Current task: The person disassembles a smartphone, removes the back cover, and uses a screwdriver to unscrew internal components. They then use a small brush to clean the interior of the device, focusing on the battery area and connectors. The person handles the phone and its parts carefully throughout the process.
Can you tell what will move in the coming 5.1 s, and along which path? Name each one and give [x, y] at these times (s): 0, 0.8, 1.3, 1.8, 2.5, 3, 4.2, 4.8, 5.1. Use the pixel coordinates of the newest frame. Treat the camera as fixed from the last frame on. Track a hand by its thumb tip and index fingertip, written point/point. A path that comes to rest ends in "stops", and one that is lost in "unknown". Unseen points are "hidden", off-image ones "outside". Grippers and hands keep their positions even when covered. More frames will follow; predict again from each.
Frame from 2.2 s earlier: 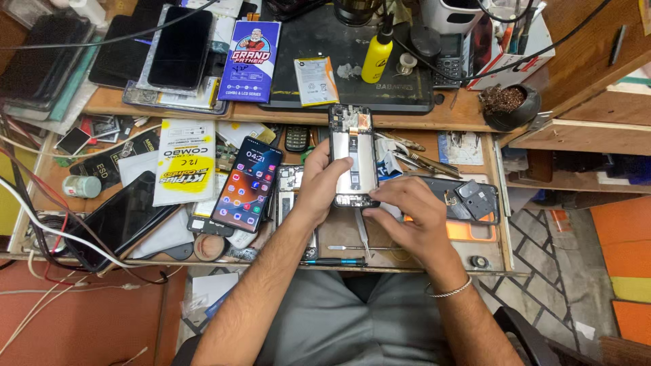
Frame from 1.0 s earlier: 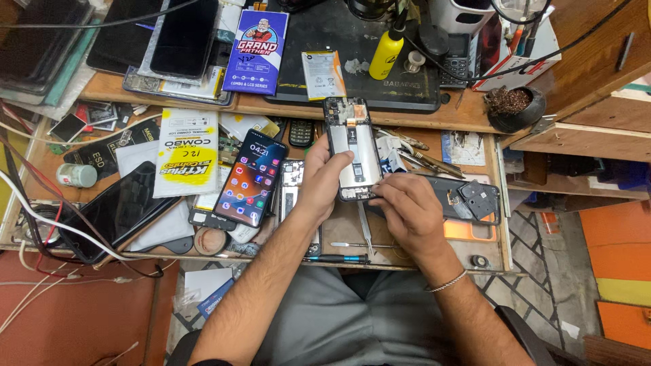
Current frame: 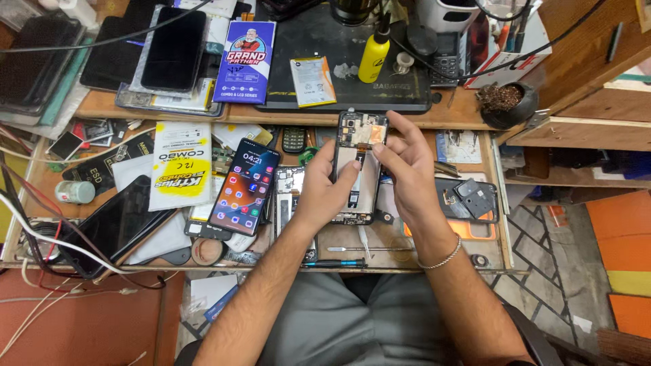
opened smartphone with exposed circuit board: [359, 168] [363, 167] [366, 170] [362, 171] [350, 174] [308, 134] [336, 173] [365, 199] [365, 200]
small black speaker cover: [382, 217] [382, 217] [382, 217] [382, 217] [382, 217] [382, 217] [397, 207] [432, 196] [394, 155]
left hand: [357, 163]/[360, 148] [360, 167]/[360, 146] [362, 170]/[360, 141] [360, 168]/[361, 152] [349, 162]/[351, 146] [288, 134]/[270, 116] [333, 156]/[318, 115] [367, 175]/[370, 146] [366, 171]/[372, 147]
right hand: [376, 148]/[386, 113] [370, 150]/[381, 116] [373, 155]/[380, 127] [369, 156]/[375, 130] [357, 160]/[364, 138] [376, 166]/[379, 136] [402, 217]/[408, 214] [433, 199]/[438, 196] [409, 171]/[411, 156]

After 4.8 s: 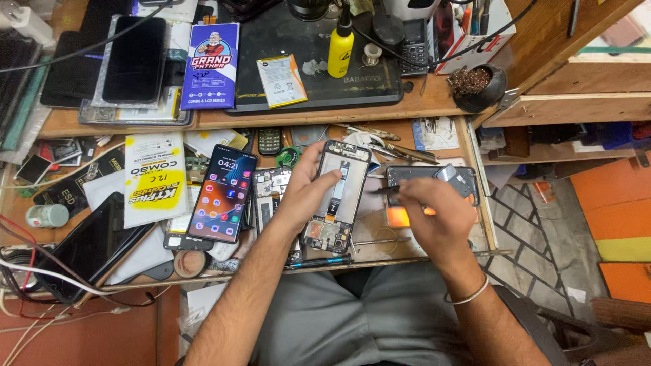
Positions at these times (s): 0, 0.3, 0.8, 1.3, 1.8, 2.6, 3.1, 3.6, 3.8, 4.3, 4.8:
opened smartphone with exposed circuit board: [339, 196] [338, 198] [333, 197] [332, 198] [331, 201] [333, 201] [329, 207] [329, 203] [330, 204] [326, 205] [297, 185]
small black speaker cover: [387, 190] [348, 152] [334, 149] [332, 151] [335, 155] [339, 159] [334, 160] [335, 153] [340, 154] [340, 153] [284, 135]
left hand: [338, 172]/[338, 143] [336, 168]/[340, 144] [329, 161]/[336, 146] [325, 159]/[335, 146] [326, 160]/[335, 153] [320, 161]/[333, 156] [314, 163]/[326, 160] [323, 161]/[329, 157] [325, 160]/[329, 157] [319, 157]/[324, 153] [276, 147]/[277, 137]
right hand: [403, 190]/[406, 186] [377, 164]/[377, 149] [354, 166]/[357, 147] [351, 164]/[352, 147] [358, 165]/[353, 151] [361, 165]/[353, 160] [362, 168]/[352, 164] [353, 160]/[347, 155] [344, 168]/[343, 160] [354, 162]/[343, 156] [402, 141]/[399, 116]

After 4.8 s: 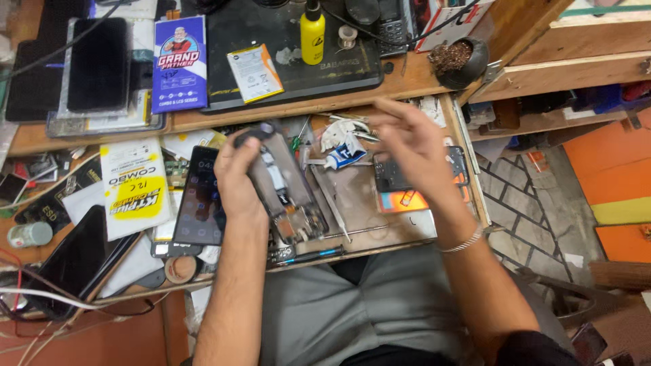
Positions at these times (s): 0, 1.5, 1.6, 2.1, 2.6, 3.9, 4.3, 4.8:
opened smartphone with exposed circuit board: [280, 183] [245, 191] [268, 206] [346, 229] [259, 239] [125, 259] [145, 251] [184, 229]
small black speaker cover: [256, 134] [207, 151] [231, 157] [348, 181] hidden [52, 256] [82, 221] [143, 185]
spare phone chassis with silver interior: [250, 203] [250, 203] [250, 203] [250, 203] hidden [291, 151] [229, 182] [231, 184]
left hand: [253, 145]/[254, 135] [186, 157]/[207, 127] [212, 165]/[233, 131] [335, 181]/[362, 199] [199, 203]/[224, 164] [19, 283]/[35, 233] [36, 243]/[76, 187] [94, 200]/[155, 156]
right hand: [384, 129]/[380, 103] [450, 155]/[452, 146] [444, 152]/[444, 143] [366, 189]/[352, 167] [357, 213]/[357, 208] [303, 161]/[315, 134] [242, 186]/[248, 170] [248, 205]/[234, 168]

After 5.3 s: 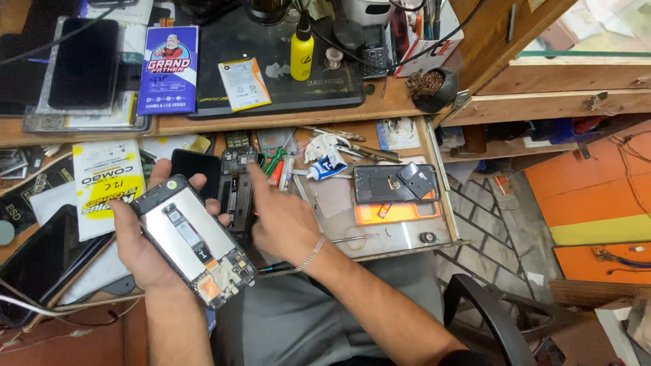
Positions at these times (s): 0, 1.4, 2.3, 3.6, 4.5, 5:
opened smartphone with exposed circuit board: [191, 241] [311, 246] [311, 247] [299, 243] [305, 244] [305, 244]
small black speaker cover: [160, 194] [310, 197] [299, 199] [284, 193] [294, 192] [291, 193]
red precision screwdriver: hidden [392, 183] [357, 187] [346, 179] [330, 176] [328, 179]
left hand: [107, 205]/[168, 167] [303, 187]/[316, 193] [304, 192]/[312, 194] [251, 182]/[305, 177] [282, 191]/[309, 183] [281, 194]/[307, 180]
right hand: [265, 221]/[255, 159] [403, 177]/[410, 166] [357, 186]/[369, 174] [335, 182]/[338, 162] [321, 182]/[322, 172] [318, 189]/[317, 178]

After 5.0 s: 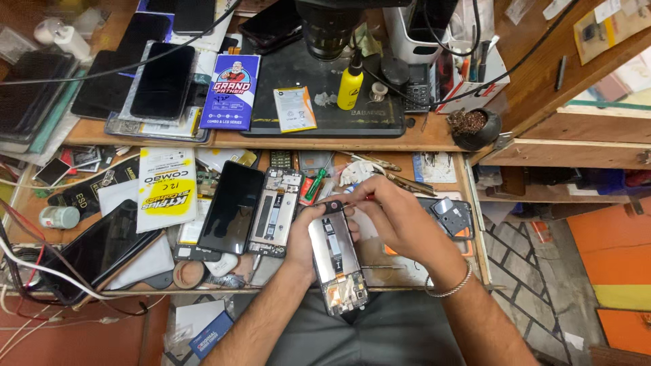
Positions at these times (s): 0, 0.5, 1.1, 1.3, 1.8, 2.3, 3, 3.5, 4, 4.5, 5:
red precision screwdriver: [368, 198] [369, 196] [367, 197] [363, 201] [354, 196] [356, 192] [359, 190] [355, 191] [361, 184] hidden hidden
right hand: [359, 206]/[360, 196] [363, 197]/[369, 187] [358, 201]/[374, 187] [354, 200]/[361, 192] [353, 203]/[354, 193] [353, 203]/[357, 189] [339, 197]/[357, 183] [347, 198]/[348, 187] [348, 198]/[357, 181] [346, 201]/[345, 186] [357, 201]/[358, 194]

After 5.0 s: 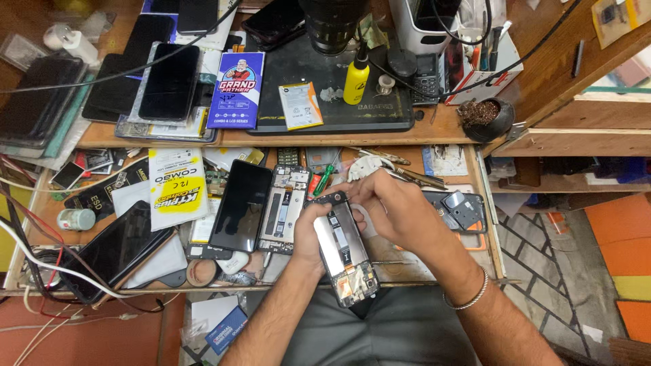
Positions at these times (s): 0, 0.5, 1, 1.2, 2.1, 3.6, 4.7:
opened smartphone with exposed circuit board: [344, 249] [349, 240] [356, 245] [363, 248] [354, 255] [352, 254] [353, 260]
small black speaker cover: [331, 199] [331, 195] [341, 197] [350, 197] [344, 206] [334, 206] [338, 210]
red precision screwdriver: hidden hidden [504, 208] [479, 200] [399, 194] [387, 201] [359, 212]
left hand: [327, 206]/[349, 185] [333, 202]/[348, 177] [327, 188]/[352, 186] [335, 190]/[352, 197] [348, 200]/[359, 200] [335, 192]/[351, 199] [307, 197]/[356, 207]
right hand: [365, 198]/[366, 191] [371, 188]/[380, 189] [499, 204]/[530, 195] [471, 199]/[492, 186] [395, 195]/[407, 176] [377, 205]/[389, 184] [354, 224]/[359, 197]

